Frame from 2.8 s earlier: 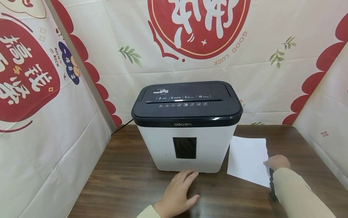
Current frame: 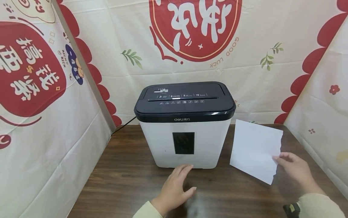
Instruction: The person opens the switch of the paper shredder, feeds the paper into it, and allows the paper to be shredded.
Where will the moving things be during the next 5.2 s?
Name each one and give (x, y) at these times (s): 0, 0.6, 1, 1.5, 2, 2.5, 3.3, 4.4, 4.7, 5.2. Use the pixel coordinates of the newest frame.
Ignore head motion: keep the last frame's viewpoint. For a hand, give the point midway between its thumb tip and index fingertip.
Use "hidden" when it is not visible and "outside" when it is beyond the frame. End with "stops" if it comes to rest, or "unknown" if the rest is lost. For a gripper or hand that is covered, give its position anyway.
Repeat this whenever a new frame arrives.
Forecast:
white sheet of paper: (256, 150) (264, 152) (265, 154) (263, 156) (257, 162) (248, 166) (230, 169) (212, 167) (209, 163) (207, 160)
left hand: (200, 176) (201, 178) (202, 179) (201, 177) (201, 177) (200, 175) (201, 167) (199, 164) (196, 161) (190, 165)
right hand: (282, 156) (292, 160) (293, 163) (291, 167) (286, 170) (277, 172) (259, 171) (239, 165) (236, 164) (234, 163)

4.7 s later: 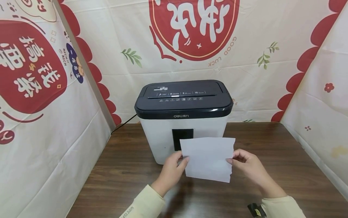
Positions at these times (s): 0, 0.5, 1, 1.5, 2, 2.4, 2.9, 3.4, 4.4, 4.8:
white sheet of paper: (208, 159) (205, 156) (203, 154) (203, 152) (200, 149) (196, 146) (195, 140) (194, 131) (193, 105) (192, 94)
left hand: (195, 157) (189, 161) (186, 159) (184, 157) (183, 150) (178, 145) (173, 140) (171, 132) (171, 108) (168, 97)
right hand: (234, 160) (232, 158) (231, 158) (232, 156) (230, 152) (228, 148) (226, 141) (224, 132) (230, 108) (227, 96)

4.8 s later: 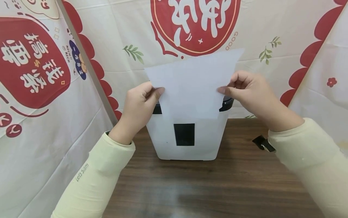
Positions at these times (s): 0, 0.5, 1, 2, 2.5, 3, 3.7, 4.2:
white sheet of paper: (192, 88) (188, 73) (185, 62) (184, 56) (182, 55) (181, 57) (180, 61) (180, 64)
left hand: (169, 92) (166, 78) (162, 72) (165, 64) (165, 63) (165, 63) (165, 67) (166, 70)
right hand: (227, 91) (223, 77) (220, 70) (218, 63) (214, 64) (213, 67) (209, 71) (209, 73)

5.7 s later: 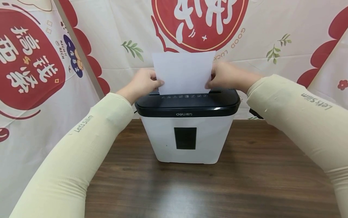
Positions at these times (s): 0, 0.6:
white sheet of paper: (183, 73) (185, 81)

